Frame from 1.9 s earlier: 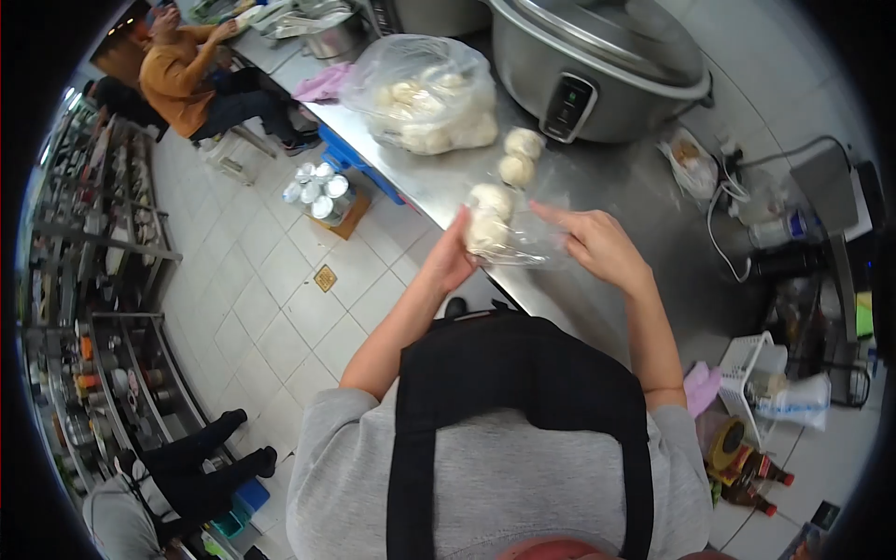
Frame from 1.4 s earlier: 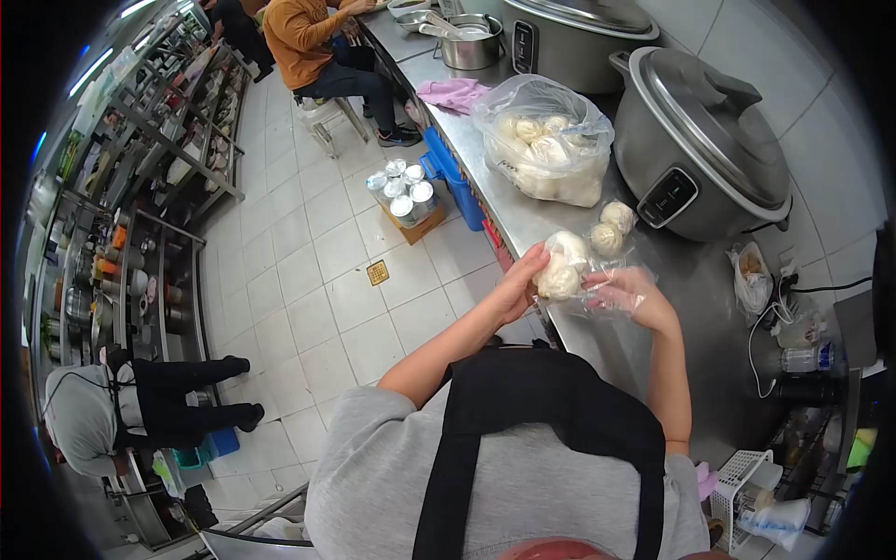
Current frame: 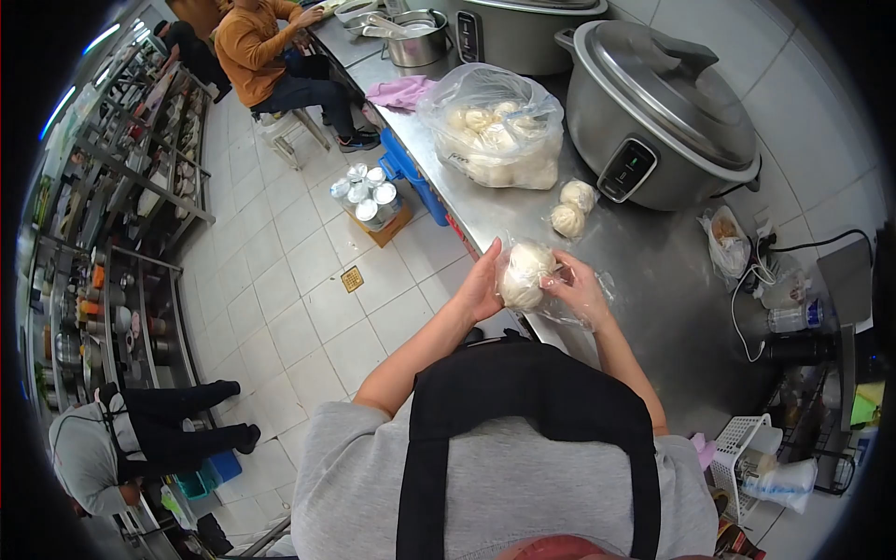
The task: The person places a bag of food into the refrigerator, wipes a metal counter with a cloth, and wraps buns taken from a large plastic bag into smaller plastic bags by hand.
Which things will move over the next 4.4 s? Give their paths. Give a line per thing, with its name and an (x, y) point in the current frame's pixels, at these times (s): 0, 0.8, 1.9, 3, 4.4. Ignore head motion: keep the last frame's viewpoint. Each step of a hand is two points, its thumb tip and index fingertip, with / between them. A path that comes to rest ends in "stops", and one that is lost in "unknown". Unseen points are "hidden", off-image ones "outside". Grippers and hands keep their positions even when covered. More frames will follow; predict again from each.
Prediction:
small clear bag of two buns: (528, 276) (533, 297) (543, 305) (542, 304) (549, 293)
left hand: (495, 238)/(533, 250) (520, 263)/(538, 268) (528, 272)/(547, 278) (526, 268)/(546, 277) (534, 269)/(514, 246)
right hand: (543, 280)/(544, 256) (563, 303)/(555, 288) (571, 311)/(563, 289) (568, 319)/(569, 290) (571, 302)/(579, 280)

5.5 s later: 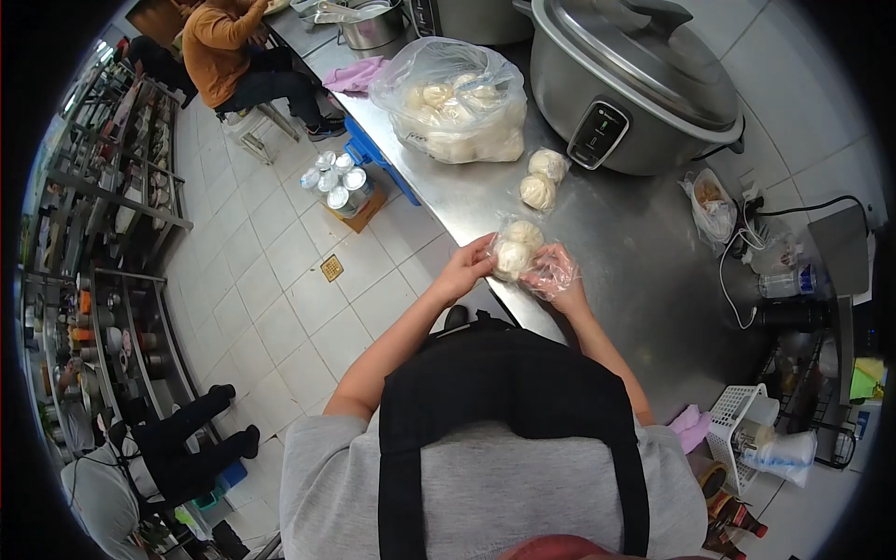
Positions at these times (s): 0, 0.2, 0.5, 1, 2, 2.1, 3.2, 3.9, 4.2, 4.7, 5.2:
small clear bag of two buns: (519, 252) (518, 253) (524, 253) (520, 259) (504, 250) (499, 246) (499, 235) (500, 234) (494, 231) (461, 218) (467, 239)
left hand: (498, 259)/(497, 236) (491, 256)/(488, 231) (494, 259)/(494, 241) (493, 248)/(494, 230) (534, 306)/(567, 271) (534, 309)/(568, 276) (486, 241)/(486, 216) (496, 217)/(497, 207) (481, 214)/(496, 205) (425, 197)/(458, 199) (435, 209)/(466, 208)
right hand: (525, 273)/(536, 261) (530, 271)/(539, 258) (526, 283)/(543, 257) (536, 281)/(534, 253) (507, 273)/(520, 260) (500, 274)/(519, 264) (523, 277)/(521, 245) (526, 250)/(530, 213) (523, 250)/(514, 213) (553, 217)/(548, 204) (532, 184)/(533, 174)

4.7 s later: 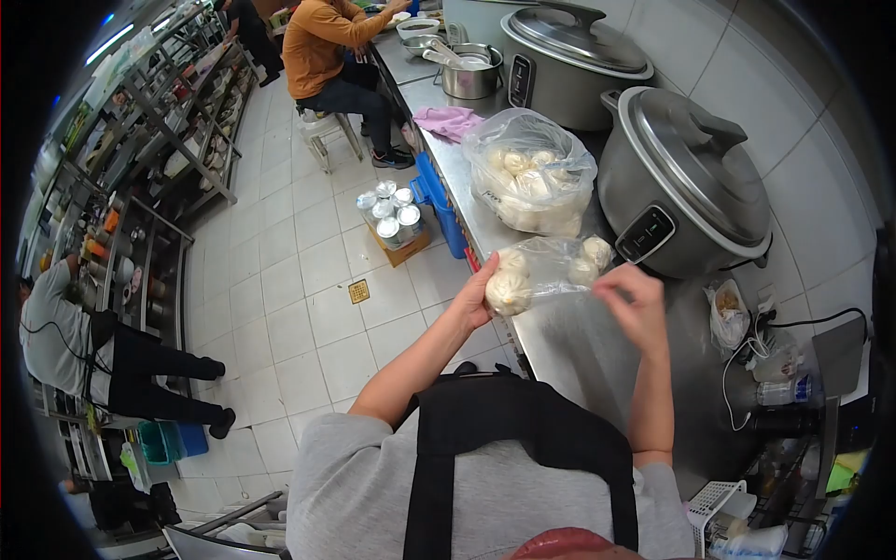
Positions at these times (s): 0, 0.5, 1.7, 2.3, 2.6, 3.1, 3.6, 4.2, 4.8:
small clear bag of two buns: (518, 279) (526, 297) (580, 301) (549, 295) (548, 293) (553, 297) (552, 302) (562, 309) (554, 313)
left hand: (493, 251)/(518, 261) (504, 264)/(526, 272) (558, 258)/(556, 266) (529, 263)/(530, 276) (531, 249)/(546, 238) (542, 305)/(544, 257) (533, 280)/(533, 255) (550, 321)/(570, 292) (544, 322)/(559, 299)
right hand: (602, 296)/(601, 284) (595, 264)/(598, 257) (623, 271)/(621, 273) (591, 274)/(589, 274) (596, 278)/(594, 271) (596, 282)/(596, 272) (590, 295)/(596, 271) (585, 299)/(591, 276) (570, 321)/(571, 310)

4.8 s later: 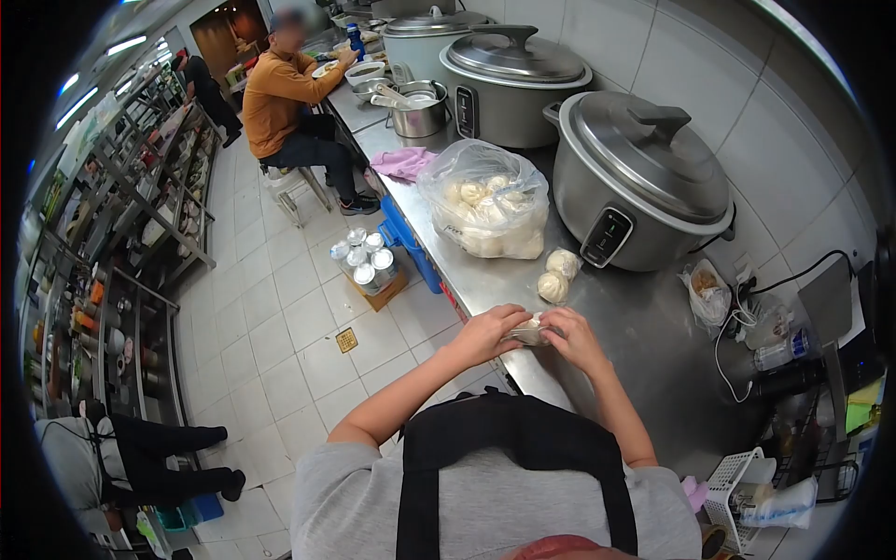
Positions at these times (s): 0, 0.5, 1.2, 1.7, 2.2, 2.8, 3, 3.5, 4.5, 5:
small clear bag of two buns: (528, 330) (529, 331) (528, 339) (526, 337) (526, 343) (524, 337) (519, 314) (489, 309) (510, 332) (520, 342)
left hand: (520, 341)/(530, 316) (513, 335)/(514, 322) (508, 328)/(507, 332) (505, 329)/(504, 332) (504, 330)/(502, 334) (506, 324)/(503, 326) (498, 295)/(495, 300) (464, 309)/(488, 301) unknown
right hand: (545, 335)/(544, 324) (548, 328)/(549, 325) (550, 338)/(553, 329) (551, 336)/(554, 335) (548, 328)/(550, 333) (553, 329)/(558, 331) (551, 315)/(554, 302) (503, 324)/(509, 297) (794, 435)/(801, 436) unknown

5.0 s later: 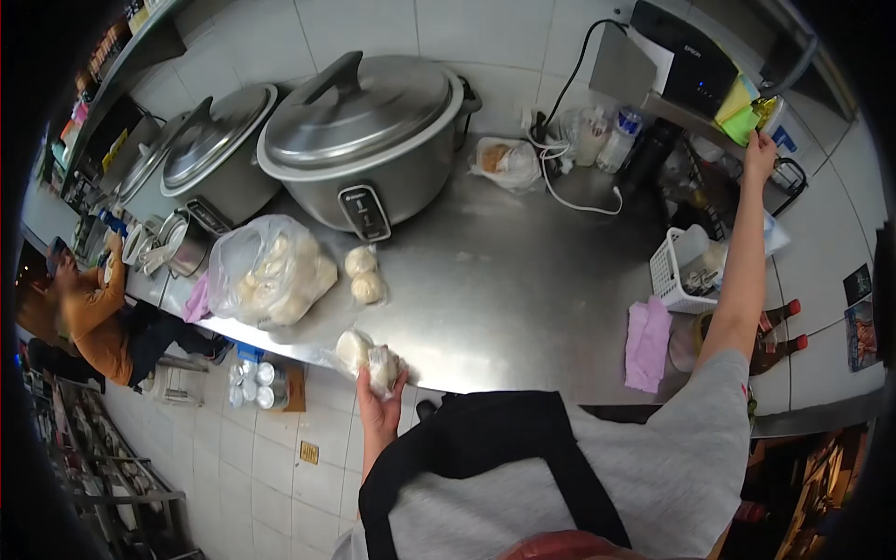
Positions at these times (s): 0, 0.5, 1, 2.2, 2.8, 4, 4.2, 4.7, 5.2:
small clear bag of two buns: (368, 361) (366, 369) (364, 378) (329, 356) (314, 374) (376, 278) stops
small clear bag of two buns: hidden hidden hidden hidden hidden hidden hidden (295, 268) (281, 281)
left hand: (362, 369)/(371, 351) (359, 377)/(366, 358) (356, 386)/(361, 367) (356, 357)/(339, 347) (339, 382)/(320, 368) (349, 372)/(347, 358) (340, 378)/(338, 364) (297, 416)/(297, 403) (306, 375)/(306, 360)
right hand: (754, 128)/(759, 133) (745, 90)/(749, 98) (766, 106)/(765, 110) (345, 353)/(354, 347) (323, 382)/(320, 340) (394, 258)/(396, 241) (255, 266)/(247, 263) (321, 266)/(292, 264) (292, 297)/(275, 266)

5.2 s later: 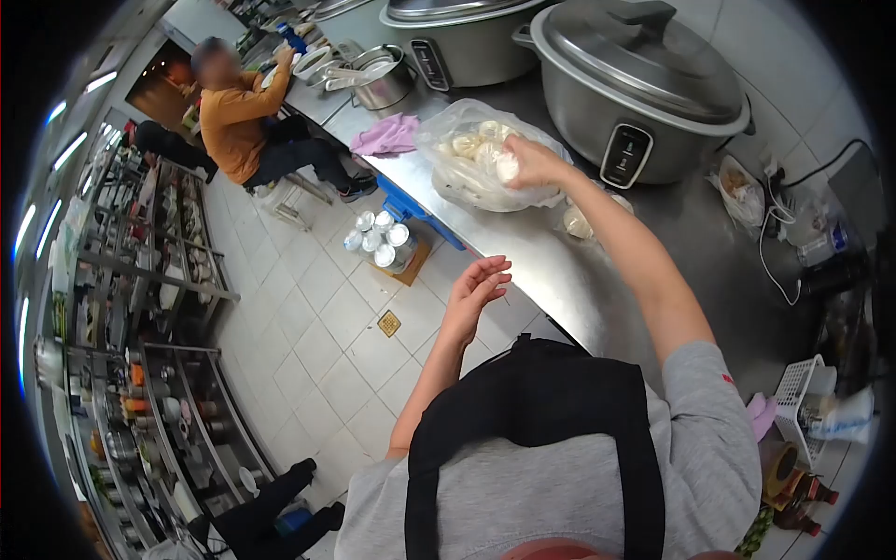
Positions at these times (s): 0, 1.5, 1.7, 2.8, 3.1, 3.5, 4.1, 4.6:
small clear bag of two buns: (505, 165) (561, 252) (555, 249) (541, 247) (568, 268) (556, 305) (552, 295) (578, 288)
left hand: (498, 274)/(502, 258) (523, 244)/(550, 237) (521, 247)/(539, 238) (511, 251)/(522, 230) (539, 275)/(548, 242) (560, 312)/(551, 259) (522, 286)/(544, 272) (553, 286)/(562, 278)
right hand: (510, 187)/(504, 146) (645, 208)/(647, 209) (629, 235)/(630, 234) (618, 221)/(595, 215) (587, 265)/(575, 256) (573, 308)/(561, 287) (574, 300)/(568, 262) (595, 287)/(586, 288)

